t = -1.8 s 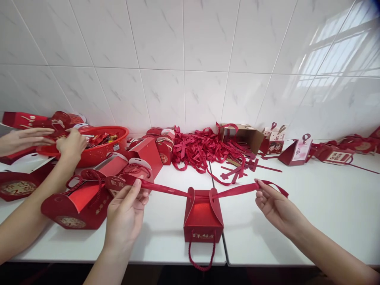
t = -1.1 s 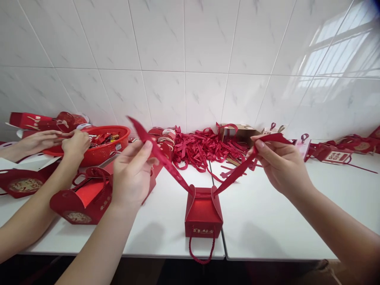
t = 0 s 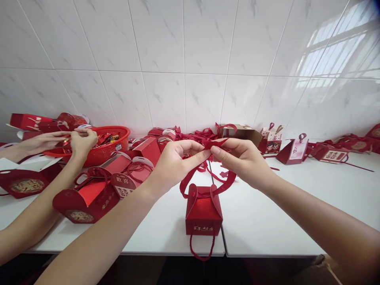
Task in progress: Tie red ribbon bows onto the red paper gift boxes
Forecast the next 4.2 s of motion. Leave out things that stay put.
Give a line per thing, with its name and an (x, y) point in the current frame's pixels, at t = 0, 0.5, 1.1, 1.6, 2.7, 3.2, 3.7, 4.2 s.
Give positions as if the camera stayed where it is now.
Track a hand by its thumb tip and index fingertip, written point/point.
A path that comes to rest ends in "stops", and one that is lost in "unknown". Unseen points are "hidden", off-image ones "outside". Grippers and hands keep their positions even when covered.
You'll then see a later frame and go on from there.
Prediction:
red gift box with rope handle: (204, 213) (204, 213) (204, 213) (204, 213) (207, 211) (211, 215) (210, 219) (208, 218)
red satin ribbon: (204, 195) (203, 189) (204, 170) (204, 199) (206, 199) (209, 196) (208, 196) (209, 200)
left hand: (214, 153)/(212, 157) (204, 159)/(203, 170) (172, 167)/(172, 173) (142, 209)/(139, 216) (184, 193)/(180, 198) (204, 192)/(208, 202) (198, 202)/(210, 197) (202, 200)/(211, 211)
right hand: (212, 151)/(207, 153) (221, 162)/(205, 163) (243, 164)/(245, 174) (260, 201)/(257, 195) (228, 202)/(236, 211) (218, 192)/(215, 197) (209, 201)/(210, 206) (216, 208)/(218, 204)

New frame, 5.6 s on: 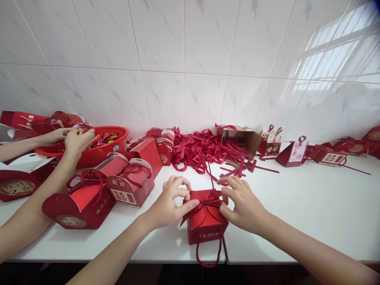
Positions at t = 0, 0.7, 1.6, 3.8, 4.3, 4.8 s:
red gift box with rope handle: (207, 219) (206, 220) (336, 186) hidden (369, 172) (369, 172)
red satin ribbon: (205, 203) (203, 203) (334, 174) hidden hidden hidden
red gift box with gold-lettered flaps: (131, 184) (131, 184) (131, 184) (138, 183) (185, 214) (195, 217)
red satin ribbon: hidden hidden hidden hidden (281, 228) (238, 246)
left hand: (197, 198)/(185, 209) (191, 197)/(183, 204) (196, 223)/(199, 205) (142, 178)/(134, 166) (174, 211)/(186, 190) (186, 200)/(196, 180)
right hand: (225, 204)/(226, 208) (224, 207)/(224, 209) (280, 183)/(283, 174) unknown

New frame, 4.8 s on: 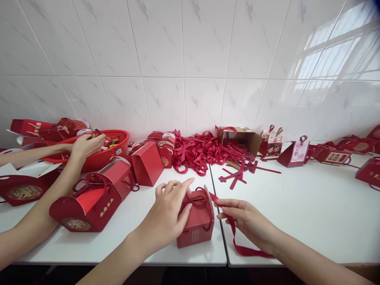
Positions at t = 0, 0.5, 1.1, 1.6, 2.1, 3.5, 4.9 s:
red gift box with gold-lettered flaps: (195, 219) (195, 219) (194, 218) (198, 220) (203, 224) (203, 221) (200, 221)
red satin ribbon: (239, 248) (238, 248) (240, 244) (238, 242) (236, 245) (234, 244) (222, 212)
left hand: (186, 202)/(196, 182) (193, 216)/(197, 206) (179, 194)/(181, 186) (185, 205)/(198, 207) (199, 207)/(216, 204) (206, 208)/(217, 193) (193, 203)/(190, 183)
right hand: (222, 208)/(215, 204) (224, 202)/(217, 202) (227, 201)/(222, 197) (229, 199)/(224, 191) (224, 206)/(228, 213) (215, 202)/(220, 208) (215, 195)/(220, 206)

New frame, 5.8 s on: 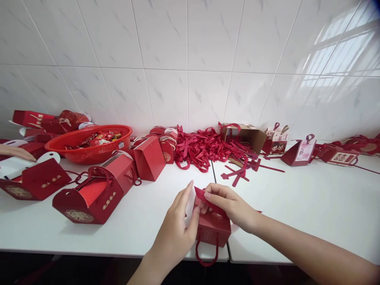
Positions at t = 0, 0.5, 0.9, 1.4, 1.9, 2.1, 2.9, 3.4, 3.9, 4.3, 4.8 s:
red satin ribbon: (208, 202) (209, 208) (211, 207) (221, 198) (215, 205) (213, 201) (217, 204) (211, 203) (210, 205) (211, 204) (211, 200)
left hand: (196, 205)/(194, 181) (199, 208)/(191, 186) (195, 190)/(195, 201) (165, 190)/(162, 198) (189, 201)/(177, 215) (172, 205)/(162, 213) (206, 202)/(195, 203) (191, 198)/(185, 200) (187, 208)/(179, 214) (183, 209)/(176, 211) (183, 233)/(192, 221)
right hand: (202, 193)/(207, 204) (199, 199)/(206, 209) (199, 196)/(207, 205) (235, 189)/(232, 185) (228, 195)/(229, 200) (227, 200)/(228, 205) (227, 201)/(242, 204) (220, 204)/(232, 200) (229, 203)/(243, 211) (230, 204)/(238, 206) (235, 230)/(232, 232)

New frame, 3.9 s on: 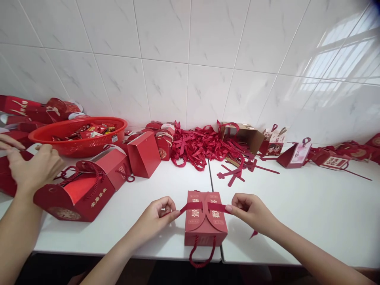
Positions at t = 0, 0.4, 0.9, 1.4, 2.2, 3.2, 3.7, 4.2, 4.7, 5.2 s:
red satin ribbon: (205, 206) (206, 205) (207, 200) (207, 200) (213, 201) (218, 200) (218, 201) (215, 178) (219, 175) (210, 203)
left hand: (181, 209)/(173, 214) (177, 209)/(170, 210) (176, 234)/(186, 222) (168, 209)/(167, 206) (154, 175)/(149, 169) (202, 130)/(206, 132) (232, 158)/(219, 129) (213, 163)/(214, 155) (195, 173)/(198, 155) (149, 210)/(159, 206)
right hand: (225, 205)/(238, 213) (226, 206)/(234, 208) (229, 232)/(226, 234) (249, 195)/(244, 191) (279, 180)/(277, 179) (273, 137)/(268, 141) (234, 161)/(231, 171) (239, 179)/(220, 182) (251, 177)/(244, 180) (275, 215)/(281, 230)

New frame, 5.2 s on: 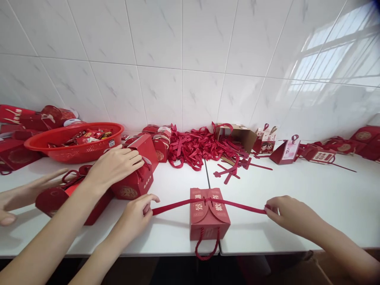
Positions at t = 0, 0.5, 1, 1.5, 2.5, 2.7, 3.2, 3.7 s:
red gift box with gold-lettered flaps: (209, 215) (209, 215) (209, 214) (210, 214) (217, 222) (214, 228) (212, 223) (210, 220)
red satin ribbon: (207, 199) (208, 199) (207, 200) (209, 202) (214, 199) (212, 200) (215, 203) (211, 204)
left hand: (148, 209)/(159, 205) (199, 196)/(202, 192) (200, 201)/(194, 183) (201, 203)/(191, 190) (202, 201)/(210, 208) (202, 204)/(213, 203) (205, 205)/(218, 211) (198, 199)/(204, 204)
right hand: (267, 207)/(274, 220) (228, 199)/(220, 186) (219, 203)/(214, 191) (225, 197)/(222, 191) (216, 200)/(215, 209) (212, 205)/(213, 212) (221, 213)/(225, 210) (223, 212)/(228, 213)

